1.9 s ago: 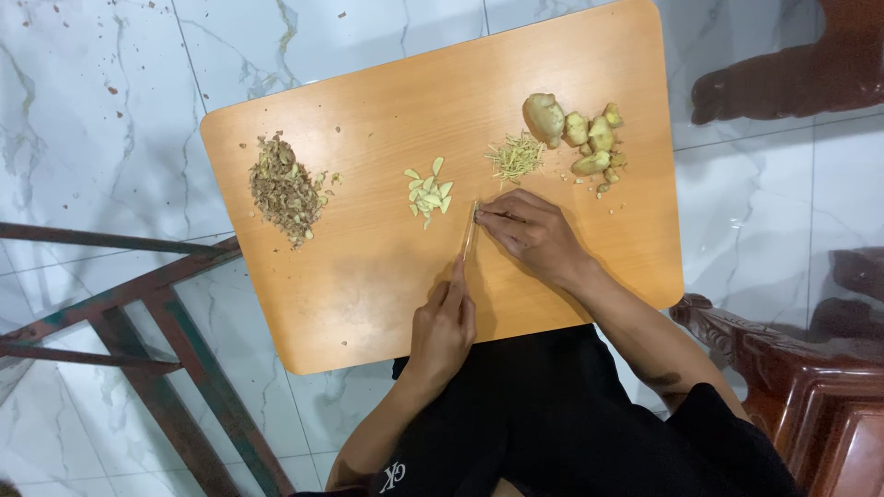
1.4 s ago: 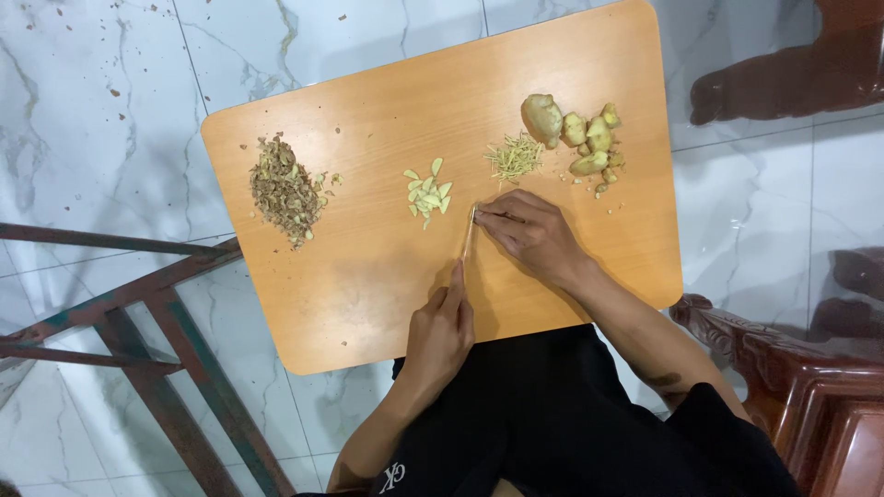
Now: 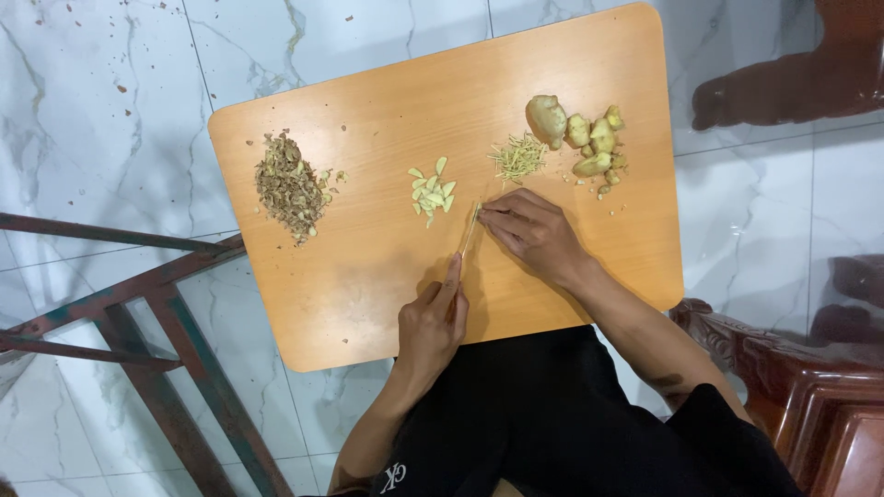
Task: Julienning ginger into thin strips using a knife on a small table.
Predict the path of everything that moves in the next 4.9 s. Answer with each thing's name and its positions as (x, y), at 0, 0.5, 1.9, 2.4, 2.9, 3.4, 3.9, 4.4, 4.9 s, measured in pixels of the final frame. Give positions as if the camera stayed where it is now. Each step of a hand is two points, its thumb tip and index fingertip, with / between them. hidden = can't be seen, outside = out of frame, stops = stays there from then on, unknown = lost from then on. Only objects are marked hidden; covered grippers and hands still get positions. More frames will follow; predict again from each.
small knife with yellow handle: (461, 253) (463, 250) (469, 239) (468, 245) (463, 251) (468, 236) (471, 233) (470, 239) (454, 251)
left hand: (457, 290)/(462, 257) (459, 288)/(464, 255) (462, 277)/(469, 241) (462, 287)/(463, 252) (458, 289)/(463, 257) (463, 273)/(472, 240) (467, 272)/(474, 238) (466, 277)/(467, 242) (451, 289)/(452, 253)

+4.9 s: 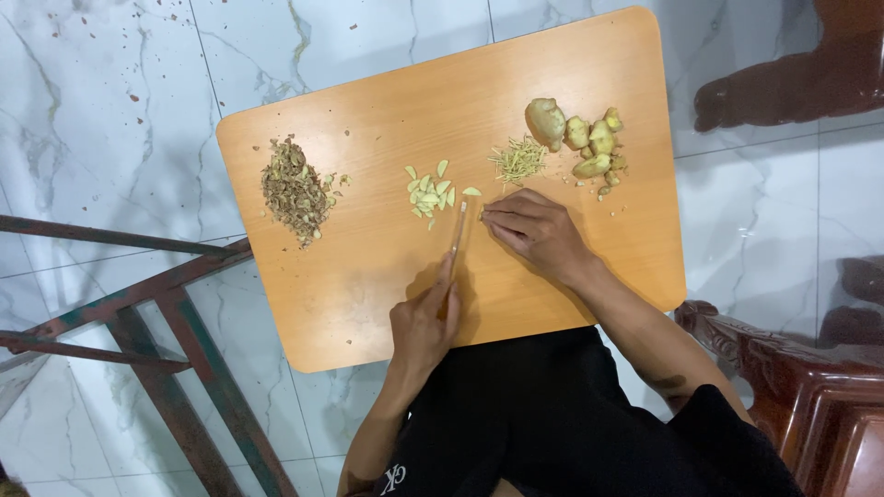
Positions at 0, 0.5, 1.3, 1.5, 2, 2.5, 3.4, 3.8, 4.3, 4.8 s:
small knife with yellow handle: (454, 251) (462, 257) (471, 243) (473, 242) (469, 249) (464, 249) (471, 250) (471, 250) (474, 240) (469, 254)
left hand: (452, 289)/(453, 253) (459, 293)/(464, 260) (466, 278)/(472, 246) (469, 280)/(472, 245) (467, 284)/(470, 252) (461, 286)/(466, 252) (467, 287)/(473, 253) (467, 287)/(471, 252) (471, 280)/(474, 242) (465, 296)/(465, 257)

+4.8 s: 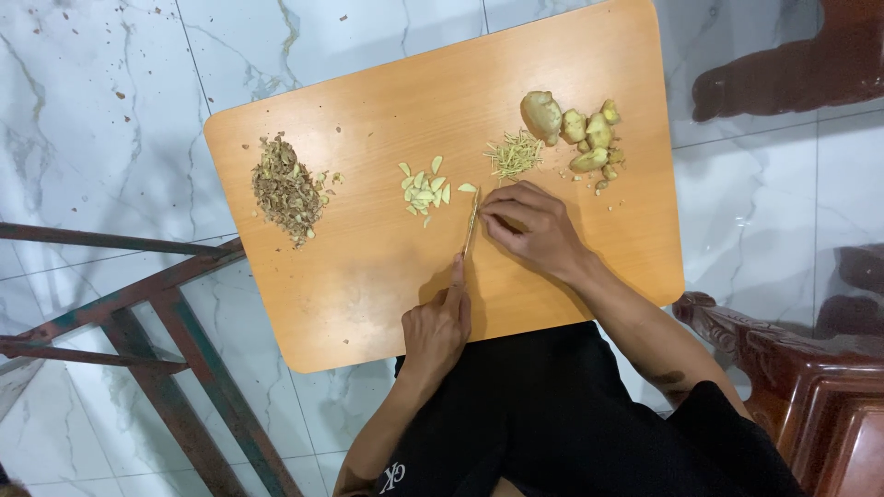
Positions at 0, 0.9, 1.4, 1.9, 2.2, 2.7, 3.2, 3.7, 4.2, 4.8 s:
small knife with yellow handle: (464, 253) (434, 258) (420, 271) (461, 266) (426, 242) (416, 273) (376, 244) (401, 221) (392, 219) (429, 234)
pile of ginger slices: (424, 189) (424, 189) (424, 189) (412, 193) (411, 192) (400, 192) (396, 182) (402, 179) (386, 167) (386, 167)
thin ginger slice: hidden hidden hidden hidden hidden hidden (420, 168) (451, 142) (475, 236) (460, 204)
left hand: (461, 295)/(461, 256) (417, 292)/(438, 268) (401, 299)/(420, 281) (446, 296)/(461, 276) (424, 273)/(428, 243) (407, 304)/(412, 285) (374, 267)/(375, 246) (400, 250)/(400, 227) (400, 247)/(389, 210) (430, 279)/(427, 231)
right hand: (483, 213)/(481, 215) (480, 220)/(473, 201) (434, 217)/(428, 204) (429, 188)/(394, 190) (432, 188)/(408, 194) (428, 157)/(415, 158) (422, 172)/(425, 168) (463, 151)/(449, 126) (481, 241)/(469, 231) (473, 206)/(460, 193)

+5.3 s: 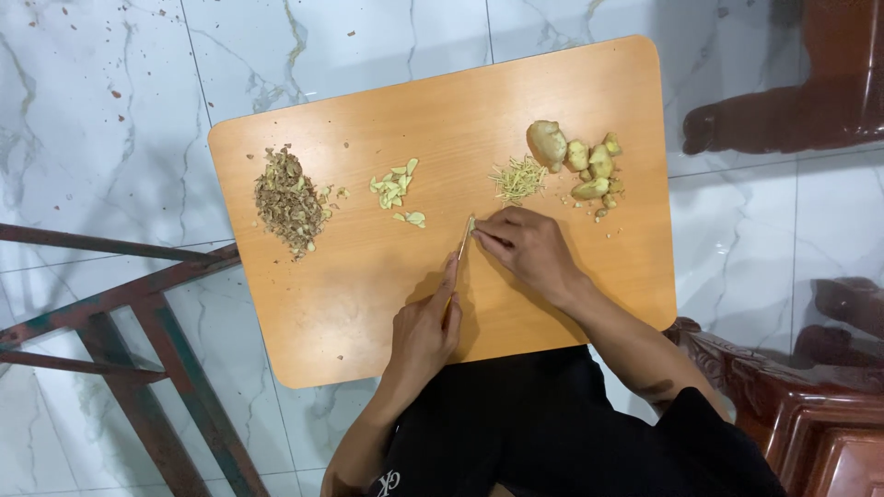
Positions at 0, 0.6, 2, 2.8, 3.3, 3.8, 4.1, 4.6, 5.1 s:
right hand: (479, 234)/(472, 228) (476, 236)/(472, 233) (477, 234)/(477, 236) (479, 231)/(478, 236) (479, 234)/(480, 236) (480, 234)/(481, 236) (482, 239)/(482, 238) stops

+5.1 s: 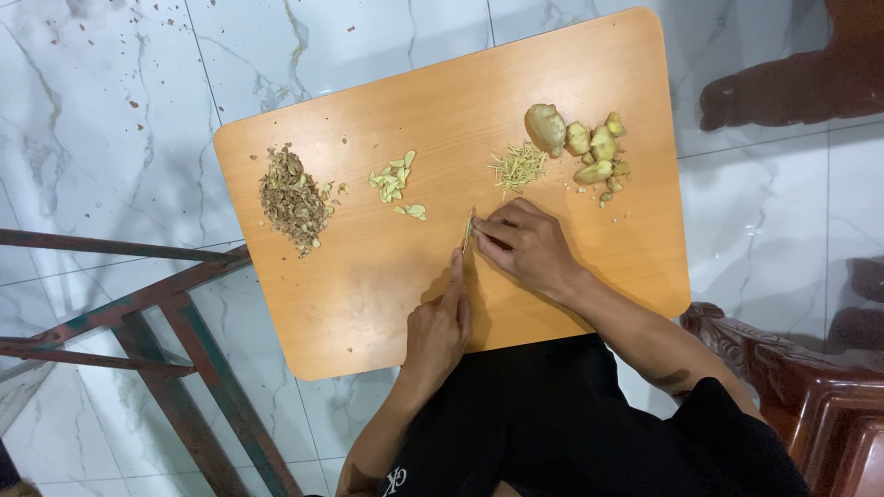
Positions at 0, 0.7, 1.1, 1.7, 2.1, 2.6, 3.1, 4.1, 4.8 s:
small knife with yellow handle: (463, 250) (467, 238) (463, 230) (466, 229) (460, 238) (465, 238) (460, 242) (469, 238) (481, 252)
thin ginger slice: (471, 224) (475, 212) (472, 213) (473, 209) (472, 210) (474, 208) (473, 210) (476, 210) (496, 216)
left hand: (461, 299)/(460, 252) (463, 283)/(464, 237) (461, 273)/(458, 228) (460, 273)/(465, 230) (454, 282)/(456, 236) (459, 282)/(464, 237) (453, 285)/(456, 241) (463, 282)/(465, 238) (466, 283)/(485, 255)
right hand: (476, 232)/(477, 233) (480, 216)/(474, 214) (480, 216)/(477, 215) (480, 214)/(476, 215) (481, 213)/(476, 214) (479, 215)/(477, 216) (484, 212)/(480, 214) (483, 213)/(481, 214) (505, 206)/(503, 184)

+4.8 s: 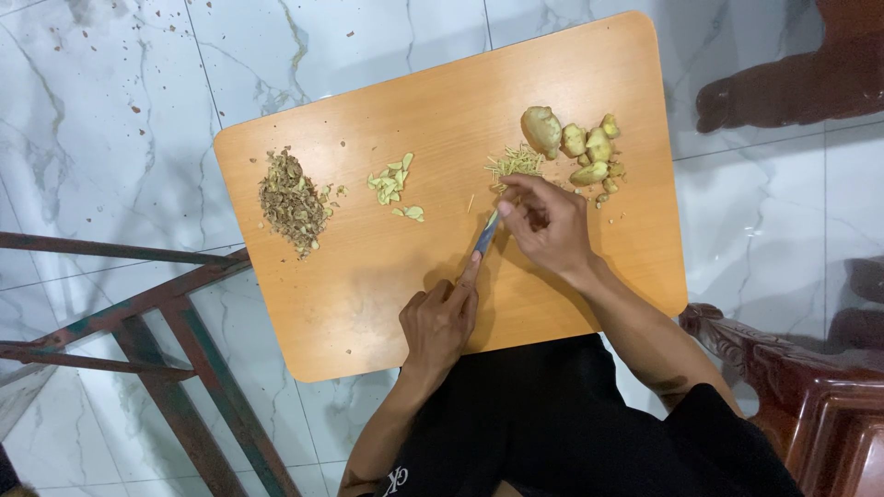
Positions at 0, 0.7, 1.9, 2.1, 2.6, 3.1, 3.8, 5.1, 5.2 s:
small knife with yellow handle: (478, 253) (447, 249) (376, 272) (386, 278) (418, 256) (454, 262) stops
thin ginger slice: (493, 217) (517, 175) hidden hidden hidden hidden hidden hidden hidden
thin ginger slice: (414, 211) (414, 211) (406, 214) (405, 212) (461, 221) (466, 221) stops
left hand: (464, 283)/(482, 255) (440, 274)/(447, 251) (384, 289)/(383, 274) (386, 301)/(395, 294) (417, 286)/(415, 256) (455, 294)/(452, 264) (457, 291)/(456, 261) stops
right hand: (502, 207)/(500, 185) (536, 175)/(518, 170) (416, 218)/(409, 202) (410, 216)/(410, 209) (470, 229)/(466, 230) (475, 247)/(467, 231) (478, 247)/(469, 233) stops

